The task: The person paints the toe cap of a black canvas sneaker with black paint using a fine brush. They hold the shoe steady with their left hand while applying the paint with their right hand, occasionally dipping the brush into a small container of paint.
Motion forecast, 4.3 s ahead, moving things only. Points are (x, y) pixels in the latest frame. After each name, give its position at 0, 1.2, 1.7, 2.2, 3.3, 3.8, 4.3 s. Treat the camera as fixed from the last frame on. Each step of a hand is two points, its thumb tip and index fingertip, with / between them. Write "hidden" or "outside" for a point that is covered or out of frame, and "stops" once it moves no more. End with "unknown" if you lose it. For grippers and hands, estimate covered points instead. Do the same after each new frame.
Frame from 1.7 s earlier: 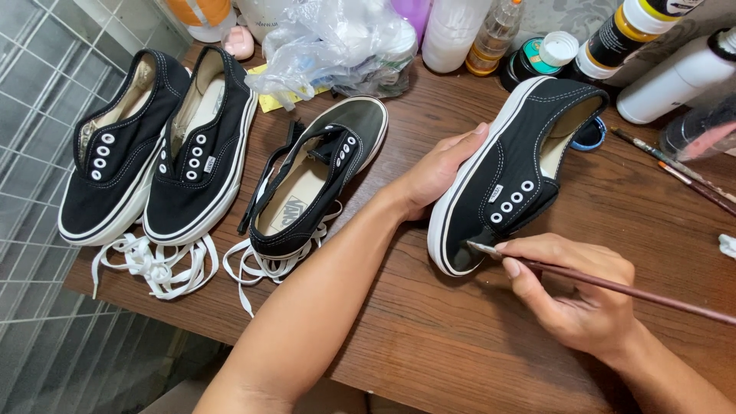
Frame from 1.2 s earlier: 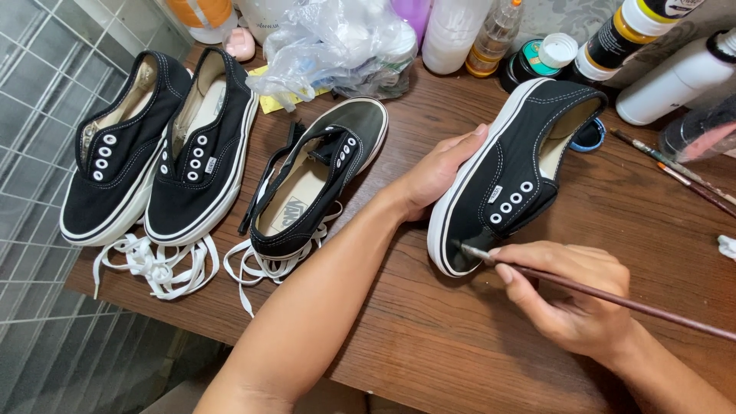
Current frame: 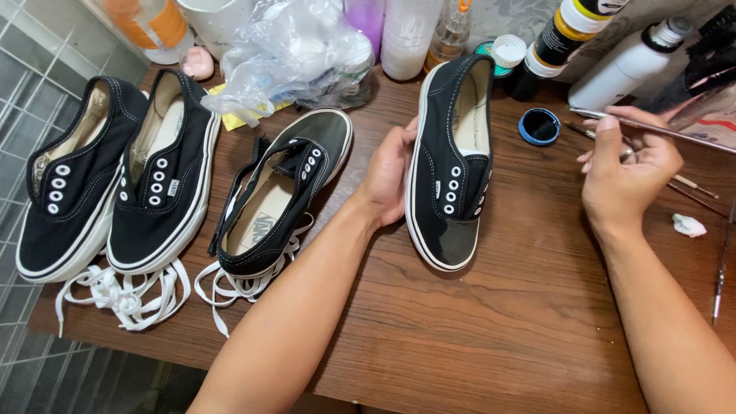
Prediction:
black canvas sneaker with faded toe: (452, 163) (448, 157) (447, 155) (429, 138) (434, 152) stops
long maroon-handled paintbrush: (661, 130) (654, 135) (656, 145) (631, 233) (580, 297) (578, 306) (550, 309)
left hand: (420, 128)/(449, 119) (408, 134)/(424, 138) (408, 133)/(423, 138) (389, 125)/(404, 116) (379, 132)/(368, 85) (377, 145)/(376, 76) (378, 139)/(369, 76)
right hand: (607, 113)/(609, 113) (583, 119)/(579, 128) (584, 117)/(584, 115) (564, 202)/(577, 198) (531, 245)/(534, 234) (511, 245)/(527, 244) (494, 240)/(500, 237)

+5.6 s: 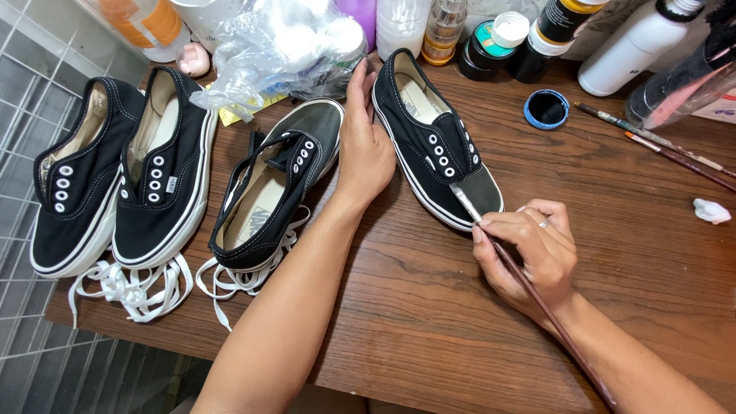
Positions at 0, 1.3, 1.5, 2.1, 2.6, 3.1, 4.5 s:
long maroon-handled paintbrush: (537, 299) (549, 292) (552, 292) (553, 291) (537, 300) (553, 286) (542, 293)
right hand: (478, 227)/(484, 229) (490, 224)/(497, 226) (492, 221)/(501, 223) (495, 220)/(505, 224) (477, 230)/(484, 231) (499, 215)/(509, 220) (481, 229)/(488, 230)

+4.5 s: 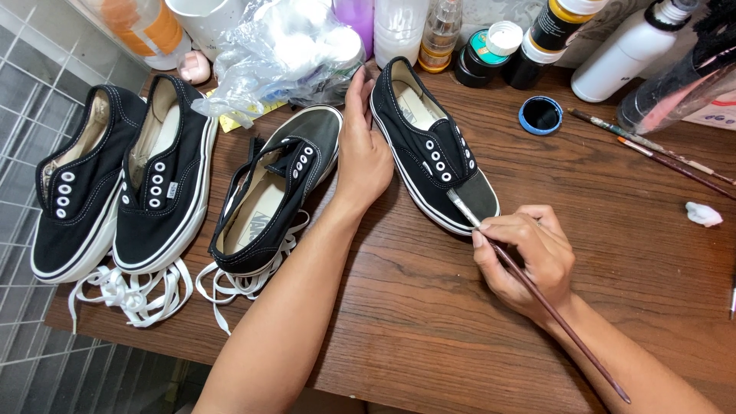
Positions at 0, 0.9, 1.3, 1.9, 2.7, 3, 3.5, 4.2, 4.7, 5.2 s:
long maroon-handled paintbrush: (537, 296) (538, 296) (532, 292) (550, 288) (546, 298) (543, 297) (531, 291) (658, 209) (675, 123) (659, 122)
right hand: (477, 233)/(484, 234) (480, 230)/(484, 234) (475, 233)/(480, 230) (492, 223)/(501, 223) (484, 230)/(488, 233) (485, 232)/(490, 234) (475, 233)/(479, 232) (600, 134)/(616, 134) (589, 99)/(593, 103) (570, 103)/(569, 101)

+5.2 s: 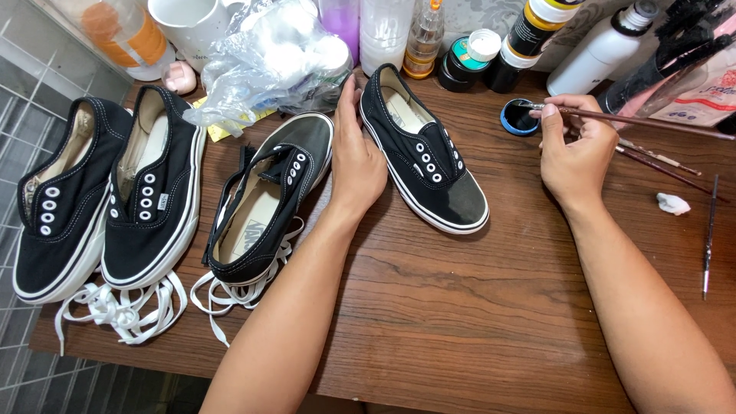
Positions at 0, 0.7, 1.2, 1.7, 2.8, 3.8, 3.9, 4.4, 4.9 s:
long maroon-handled paintbrush: (630, 120) (632, 119) (634, 115) (640, 112) (645, 110) (645, 110) (644, 111) (624, 144) (577, 255)
right hand: (549, 105)/(548, 103) (552, 103)/(551, 103) (563, 102)/(561, 103) (576, 107)/(575, 103) (596, 112)/(588, 112) (594, 112)/(587, 112) (599, 114)/(591, 112) (585, 125)/(581, 131) (507, 210)/(511, 203)

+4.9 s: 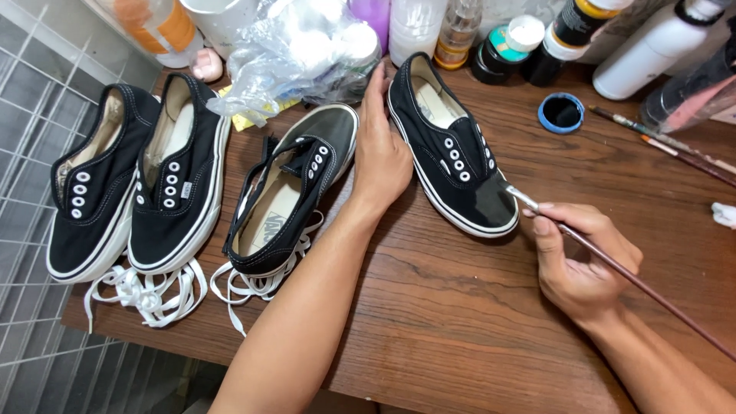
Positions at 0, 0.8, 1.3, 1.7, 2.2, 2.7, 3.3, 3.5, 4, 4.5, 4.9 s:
long maroon-handled paintbrush: (621, 271) (607, 298) (603, 299) (622, 312) (606, 320) (573, 312) (568, 316) (568, 317) (577, 318) (578, 318) (583, 324)
right hand: (542, 216)/(547, 209) (524, 227)/(518, 215) (521, 226)/(515, 216) (534, 241)/(525, 237) (525, 249)/(518, 237) (514, 244)/(505, 230) (512, 255)/(502, 237) (512, 256)/(505, 243) (517, 257)/(510, 238) (515, 258)/(506, 239) (515, 262)/(509, 251)

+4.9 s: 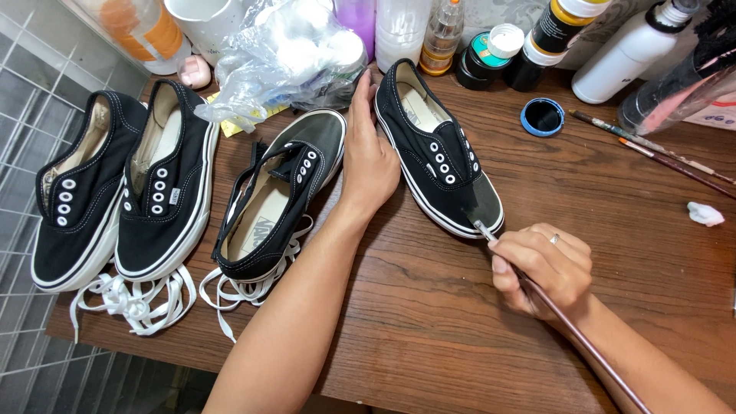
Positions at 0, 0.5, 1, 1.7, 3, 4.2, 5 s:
long maroon-handled paintbrush: (563, 320) (557, 313) (564, 313) (569, 312) (560, 305) (584, 306) (566, 315)
right hand: (498, 261)/(492, 251) (495, 254)/(487, 241) (499, 255)/(492, 241) (503, 249)/(497, 239) (490, 238)/(484, 228) (505, 238)/(495, 230) (501, 251)/(494, 241)

